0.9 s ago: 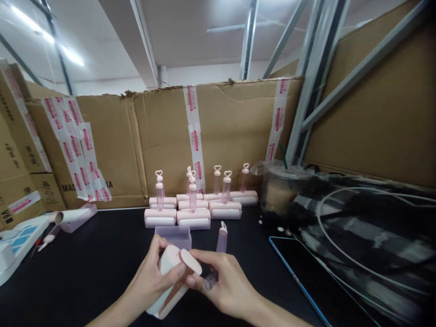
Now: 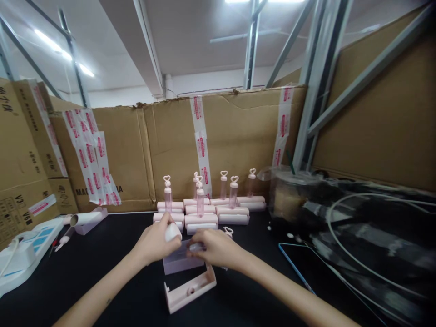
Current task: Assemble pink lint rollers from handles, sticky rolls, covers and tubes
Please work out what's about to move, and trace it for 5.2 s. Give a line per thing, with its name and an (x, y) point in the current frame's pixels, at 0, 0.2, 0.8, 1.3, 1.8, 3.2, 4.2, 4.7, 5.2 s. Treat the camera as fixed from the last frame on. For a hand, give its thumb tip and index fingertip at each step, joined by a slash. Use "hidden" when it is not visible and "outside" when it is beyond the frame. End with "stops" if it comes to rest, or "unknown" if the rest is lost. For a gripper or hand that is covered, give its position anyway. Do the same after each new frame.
clear-handled metal pry tool: (196, 247) (213, 235) (218, 247) (220, 240) (220, 241) (237, 219) (191, 290) (211, 257) (136, 232)
white sticky roll: (170, 234) (176, 233) (168, 233) (168, 226) (169, 229) (173, 227) (177, 254) (179, 257) (116, 229)
pink roller frame: (191, 291) (191, 291) (191, 291) (191, 291) (191, 291) (191, 291) (180, 301) (186, 285) (116, 246)
translucent purple cover: (183, 259) (183, 259) (183, 259) (183, 259) (183, 259) (183, 259) (183, 259) (187, 262) (119, 236)
clear handle with heart loop: (227, 243) (227, 243) (227, 243) (227, 243) (227, 243) (227, 243) (189, 320) (190, 302) (117, 255)
pink round end cap: (176, 234) (180, 240) (193, 258) (193, 258) (193, 258) (193, 258) hidden hidden hidden
pink round end cap: hidden hidden hidden (182, 230) (184, 233) (184, 260) hidden hidden hidden
left hand: (176, 234)/(173, 227) (182, 237)/(179, 226) (182, 241)/(175, 218) (158, 213)/(159, 212) (160, 216)/(161, 215) (166, 219)/(165, 213) (156, 306)/(174, 233) outside/(179, 252) (104, 257)/(115, 219)
right hand: (188, 249)/(193, 248) (217, 213)/(202, 214) (198, 236)/(197, 248) (205, 226)/(200, 238) (206, 226)/(201, 240) (223, 211)/(217, 217) (198, 326)/(181, 301) (211, 306)/(192, 252) (128, 260)/(136, 229)

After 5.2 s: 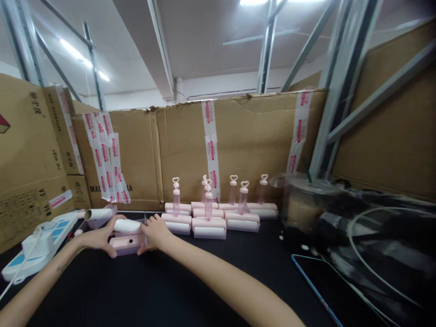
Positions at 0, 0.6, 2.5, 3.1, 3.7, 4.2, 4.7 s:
clear-handled metal pry tool: (146, 231) (209, 263) (260, 261) (213, 250) (213, 284) (215, 289) (192, 281)
white sticky roll: (128, 226) (144, 214) stops
pink roller frame: (127, 243) (142, 223) stops
translucent purple cover: (131, 233) (152, 211) stops
clear handle with heart loop: (129, 251) (144, 229) stops
white sticky roll: (209, 233) (209, 233) (202, 245) (166, 287) (162, 289) (162, 292) (165, 296)
pink roller frame: (208, 223) (208, 223) (196, 254) (178, 295) (170, 296) (171, 299) (175, 302)
translucent purple cover: (209, 237) (209, 237) (209, 237) (191, 246) (198, 250) stops
clear handle with heart loop: (208, 205) (208, 205) (250, 312) (191, 320) (196, 316) (195, 319) (190, 311)
left hand: (116, 252)/(126, 217) (138, 227)/(132, 199) (169, 238)/(171, 220) (182, 262)/(191, 250) (178, 249)/(184, 256) (180, 252)/(185, 258) (184, 254)/(180, 261)
right hand: (137, 257)/(146, 228) (196, 259)/(191, 251) (223, 280)/(216, 269) (204, 257)/(198, 240) (206, 277)/(201, 280) (204, 283)/(199, 290) (197, 300)/(197, 311)

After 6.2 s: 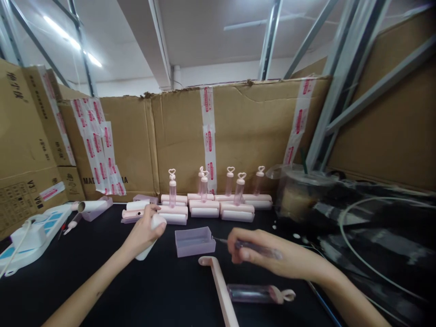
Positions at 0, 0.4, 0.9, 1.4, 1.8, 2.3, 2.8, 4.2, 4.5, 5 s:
clear-handled metal pry tool: hidden (220, 241) (220, 251) (219, 255) (218, 261) (219, 265) (218, 264) (233, 238) (230, 245) (261, 225)
white sticky roll: (151, 235) (172, 227) (169, 232) (169, 232) (168, 233) (169, 235) (168, 235) (181, 222) (180, 226) (192, 229)
pink round end cap: (161, 220) (189, 224) (184, 230) (183, 230) (183, 232) (186, 235) (188, 233) (200, 245) stops
left hand: (164, 223)/(161, 209) (190, 228)/(186, 214) (184, 232)/(181, 221) (184, 234)/(181, 222) (185, 235)/(182, 215) (186, 237)/(187, 211) (185, 235)/(182, 222) (177, 209)/(174, 213) (178, 213)/(172, 217) (190, 224)/(188, 220)

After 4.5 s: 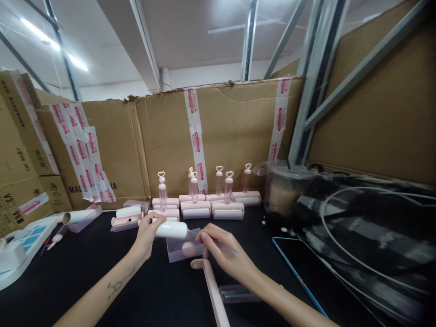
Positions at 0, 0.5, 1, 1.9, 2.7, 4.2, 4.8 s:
clear-handled metal pry tool: (218, 245) (246, 222) (234, 266) (209, 254) (215, 259) (211, 234) (143, 225)
white sticky roll: (170, 230) (182, 232) (180, 242) (192, 244) (192, 244) (177, 242) (122, 236)
pink roller frame: (213, 292) (213, 292) (213, 292) (177, 236) (175, 238) (200, 288) (107, 263)
translucent purple cover: (186, 246) (186, 246) (184, 251) (192, 252) (192, 252) (176, 255) (122, 247)
clear handle with heart loop: (245, 293) (245, 293) (245, 296) (202, 260) (204, 264) (198, 276) (121, 261)
left hand: (167, 216)/(162, 221) (179, 227)/(178, 223) (174, 261)/(179, 233) (187, 241)/(186, 243) (186, 244)/(182, 251) (203, 294)/(196, 286) (114, 265)/(129, 251)
right hand: (203, 231)/(199, 242) (227, 208)/(221, 217) (248, 310)/(230, 280) (190, 264)/(196, 264) (190, 261)/(200, 267) (200, 250)/(191, 230) (140, 247)/(138, 234)

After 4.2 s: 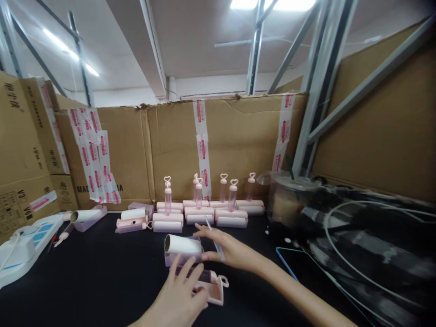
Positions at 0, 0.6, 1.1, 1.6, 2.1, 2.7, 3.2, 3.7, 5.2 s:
clear-handled metal pry tool: (215, 240) (149, 227) (170, 235) (179, 203) (217, 231) (228, 258) (229, 266) (220, 295) (248, 232)
white sticky roll: (183, 245) (130, 237) (130, 228) stops
pink roller frame: (204, 292) (113, 262) (115, 253) (113, 260) stops
translucent purple cover: (183, 258) (130, 247) (129, 238) stops
clear handle with heart loop: (206, 277) (135, 258) (133, 246) stops
white sticky roll: (168, 225) (168, 225) (168, 225) (168, 225) (206, 257) (177, 242) (167, 264) (168, 266) (144, 229)
pink roller frame: (168, 217) (168, 217) (168, 217) (167, 217) (204, 243) (187, 252) (177, 269) (178, 271) (211, 233)
translucent purple cover: (168, 231) (168, 231) (168, 231) (168, 231) (207, 268) (207, 259) stops
clear handle with heart loop: (168, 199) (168, 199) (168, 199) (168, 197) (209, 217) (231, 308) (208, 306) (207, 307) (237, 234)
left hand: (207, 299)/(200, 291) (119, 265)/(133, 252) (126, 256)/(135, 241) (127, 267)/(134, 241) (201, 263)/(188, 229) (164, 215)/(186, 227) (180, 231)/(184, 242) (178, 235)/(182, 247) (136, 207)/(141, 206)
right hand: (205, 255)/(196, 235) (145, 249)/(144, 236) (164, 240)/(161, 231) (164, 209)/(174, 207) (203, 223)/(208, 225) (202, 275)/(196, 270) (223, 277)/(204, 256) (202, 288)/(216, 302) (219, 245)/(233, 244)

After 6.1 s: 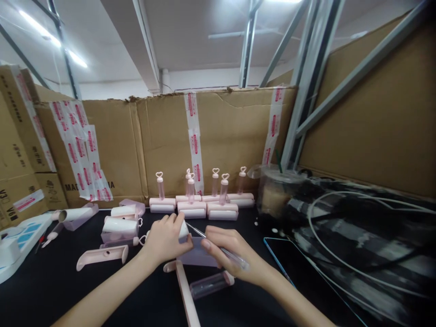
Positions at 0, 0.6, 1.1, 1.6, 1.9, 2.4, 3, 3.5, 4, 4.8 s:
clear-handled metal pry tool: (219, 246) (218, 258) (229, 242) (220, 239) (217, 241) (215, 242) (219, 238) (215, 240) (217, 236) (212, 240)
white sticky roll: (176, 232) (170, 235) (161, 226) (172, 227) (170, 226) (170, 225) (171, 225) (169, 226) (168, 222) (170, 227)
pink round end cap: (186, 230) (184, 236) (190, 254) stops
left hand: (188, 234)/(183, 219) (185, 239)/(181, 224) (184, 232)/(176, 215) (164, 209)/(163, 208) (163, 209)/(160, 208) (163, 209)/(159, 207) (163, 208)/(161, 206) (161, 209)/(158, 208) (160, 207)/(157, 207) (162, 209)/(160, 209)
right hand: (204, 242)/(216, 261) (198, 248)/(203, 263) (209, 233)/(226, 252) (205, 228)/(216, 251) (200, 230)/(212, 252) (199, 230)/(210, 252) (205, 223)/(215, 246) (202, 226)/(212, 247) (205, 221)/(214, 243) (200, 226)/(208, 247)

